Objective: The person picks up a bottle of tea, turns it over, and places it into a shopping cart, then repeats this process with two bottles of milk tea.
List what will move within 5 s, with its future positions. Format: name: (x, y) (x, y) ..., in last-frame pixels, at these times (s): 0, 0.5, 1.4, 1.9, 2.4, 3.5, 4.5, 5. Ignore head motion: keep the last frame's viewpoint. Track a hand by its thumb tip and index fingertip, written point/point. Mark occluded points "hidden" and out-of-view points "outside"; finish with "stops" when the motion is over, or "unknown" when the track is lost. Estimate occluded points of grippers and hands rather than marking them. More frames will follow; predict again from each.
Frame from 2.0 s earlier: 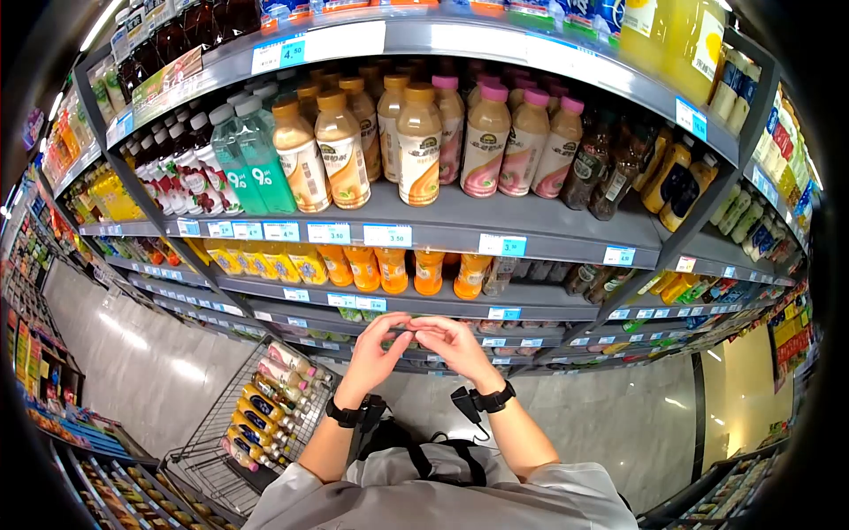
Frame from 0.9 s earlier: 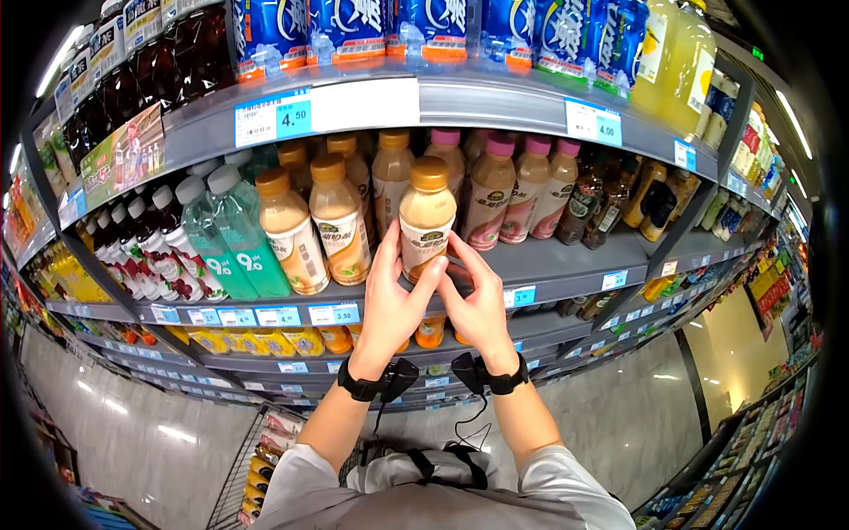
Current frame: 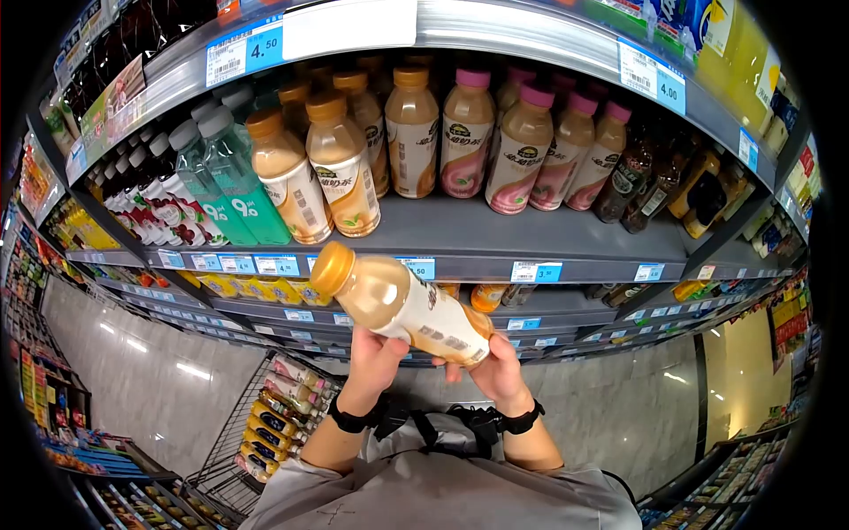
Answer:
milk tea bottle with orange cap: (405, 307) (404, 306) (410, 316) (404, 321) (402, 312) (402, 311) (414, 323) (424, 303)
left hand: (397, 332)/(397, 291) (384, 323)/(392, 301) (409, 348)/(404, 303) (402, 345)/(384, 295) (388, 334)/(382, 294) (388, 337)/(385, 293) (393, 347)/(381, 292) (410, 332)/(400, 281)
right hand: (492, 327)/(444, 323) (459, 368)/(486, 292) (493, 367)/(473, 307) (501, 354)/(456, 326) (509, 346)/(450, 314) (493, 341)/(444, 334) (502, 376)/(444, 339) (445, 389)/(434, 331)

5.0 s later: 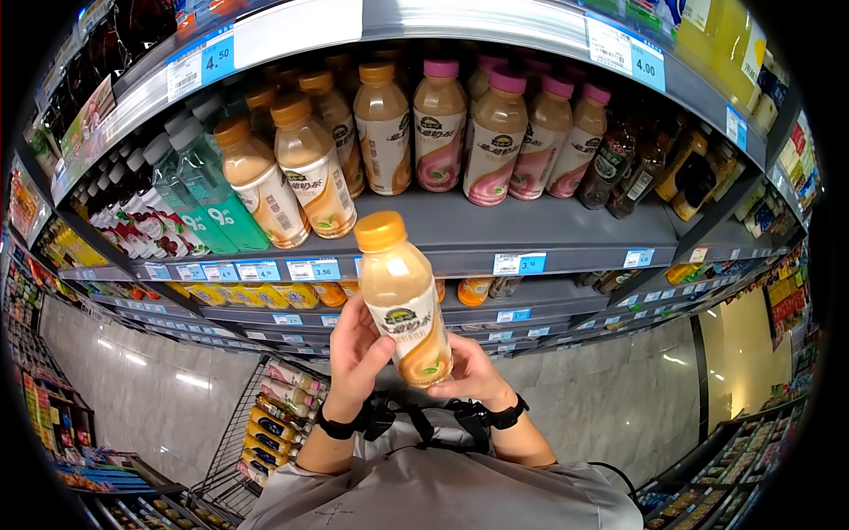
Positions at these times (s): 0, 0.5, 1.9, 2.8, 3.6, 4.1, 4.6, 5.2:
milk tea bottle with orange cap: (402, 302) (436, 327) (446, 314) (383, 384) outside (236, 503) (250, 469) (247, 469)
left hand: (386, 333)/(376, 281) (419, 359)/(408, 299) (398, 312)/(438, 315) (326, 409)/(324, 384) outside (237, 528)/(241, 525) (258, 478)/(264, 481) (255, 479)/(258, 477)
right hand: (429, 388)/(415, 330) (434, 378)/(417, 332) (495, 404)/(483, 291) (420, 399)/(395, 366) outside (228, 511)/(235, 507) (244, 479)/(245, 469) (254, 477)/(256, 469)

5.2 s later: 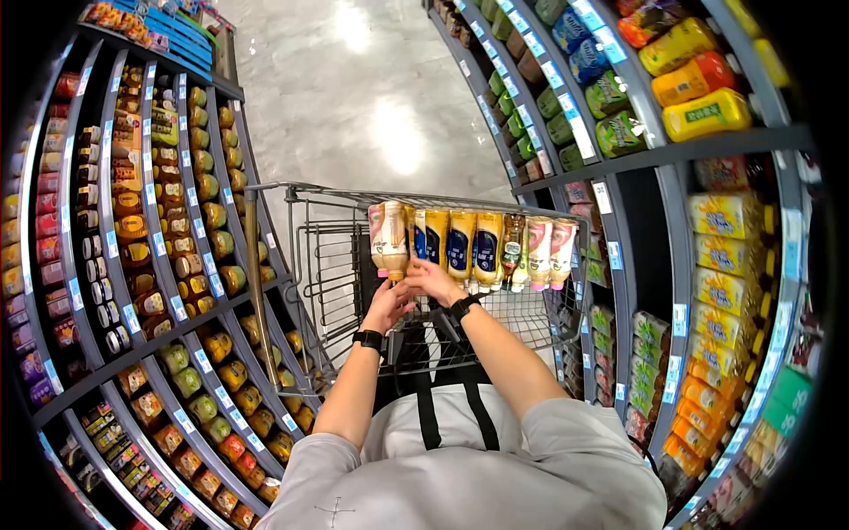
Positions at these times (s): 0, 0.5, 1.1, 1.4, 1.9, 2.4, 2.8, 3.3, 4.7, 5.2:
left hand: (405, 280)/(404, 273) (435, 349)/(437, 334) (542, 462)/(548, 443) (618, 489)/(625, 476) (689, 510)/(707, 496) unknown
right hand: (406, 275)/(409, 257) (448, 355)/(448, 340) (542, 446)/(541, 425) (615, 474)/(617, 459) (696, 501)/(705, 491) unknown

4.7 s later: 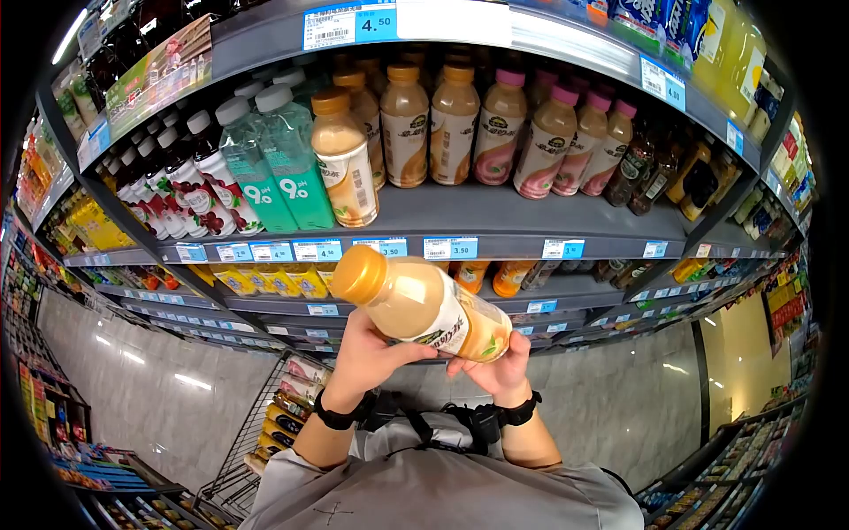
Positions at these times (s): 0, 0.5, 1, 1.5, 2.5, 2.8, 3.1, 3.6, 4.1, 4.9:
milk tea bottle with orange cap: (424, 307) (420, 301) (431, 277) (394, 299) (399, 324) (395, 307) (390, 313) (408, 279) (414, 288) (411, 286)
left hand: (431, 342)/(419, 292) (426, 349)/(419, 302) (420, 332)/(412, 287) (406, 334)/(398, 299) (413, 366)/(390, 290) (399, 342)/(393, 276) (401, 349)/(392, 273) (411, 310)/(385, 267) (414, 316)/(393, 272) (400, 310)/(393, 272)
right hand: (519, 327)/(459, 306) (502, 358)/(451, 317) (482, 353)/(473, 296) (497, 329)/(430, 328) (491, 345)/(440, 329) (447, 373)/(456, 300) (485, 328)/(424, 324) (446, 352)/(462, 287) (487, 318)/(436, 308) (440, 350)/(437, 301)

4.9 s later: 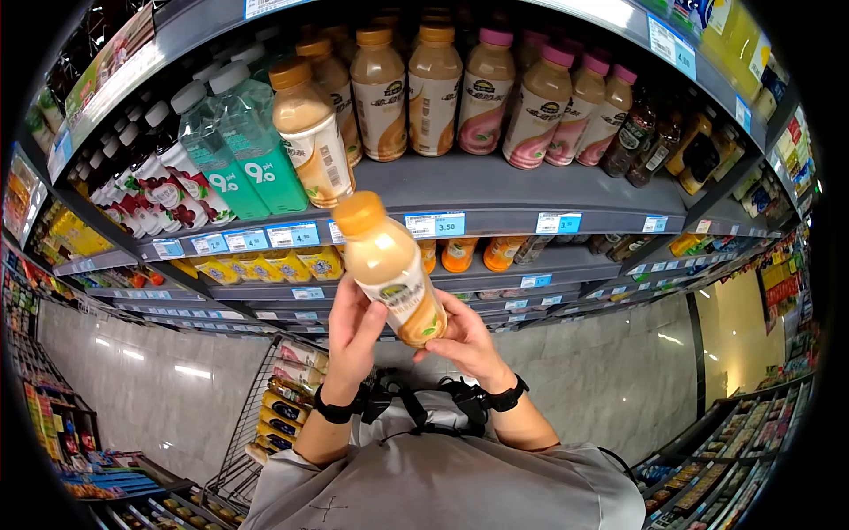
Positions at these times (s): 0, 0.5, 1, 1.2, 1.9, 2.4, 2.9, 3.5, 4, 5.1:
milk tea bottle with orange cap: (391, 272) (441, 311) (429, 318) (438, 321) (458, 295) (475, 302) (394, 350) (286, 468) (234, 483) (259, 449)
left hand: (379, 300)/(371, 257) (426, 343)/(406, 266) (412, 323)/(383, 258) (400, 302)/(382, 254) (407, 291)/(434, 301) (411, 286)/(417, 271) (354, 355)/(339, 350) (284, 481)/(282, 466) (269, 501)/(275, 494) (288, 452)/(291, 452)
right hand: (428, 339)/(422, 285) (447, 349)/(431, 298) (479, 372)/(461, 304) (506, 379)/(474, 304) (533, 370)/(483, 270) (530, 343)/(495, 290) (435, 362)/(413, 344) (311, 427)/(310, 419) (240, 467)/(237, 446) (275, 454)/(275, 439)

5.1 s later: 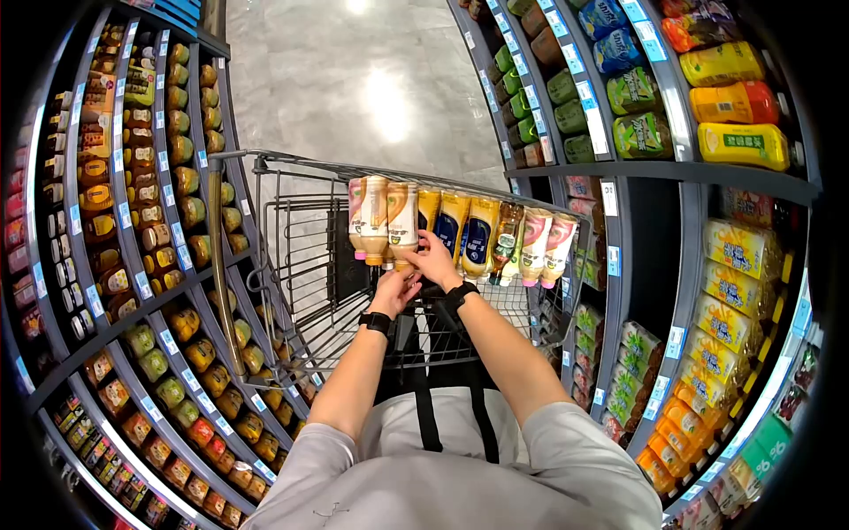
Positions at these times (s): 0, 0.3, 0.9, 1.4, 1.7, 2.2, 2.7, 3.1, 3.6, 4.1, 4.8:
milk tea bottle with orange cap: hidden hidden hidden hidden hidden hidden hidden (700, 527) (684, 504) (690, 509) (686, 519)
left hand: (412, 264)/(409, 260) (404, 278)/(402, 268) (490, 391)/(492, 373) (612, 464)/(615, 449) (672, 491)/(681, 480) unknown
right hand: (403, 249)/(418, 228) (429, 279)/(433, 272) (477, 393)/(476, 380) (597, 458)/(600, 443) (661, 501)/(669, 490) unknown

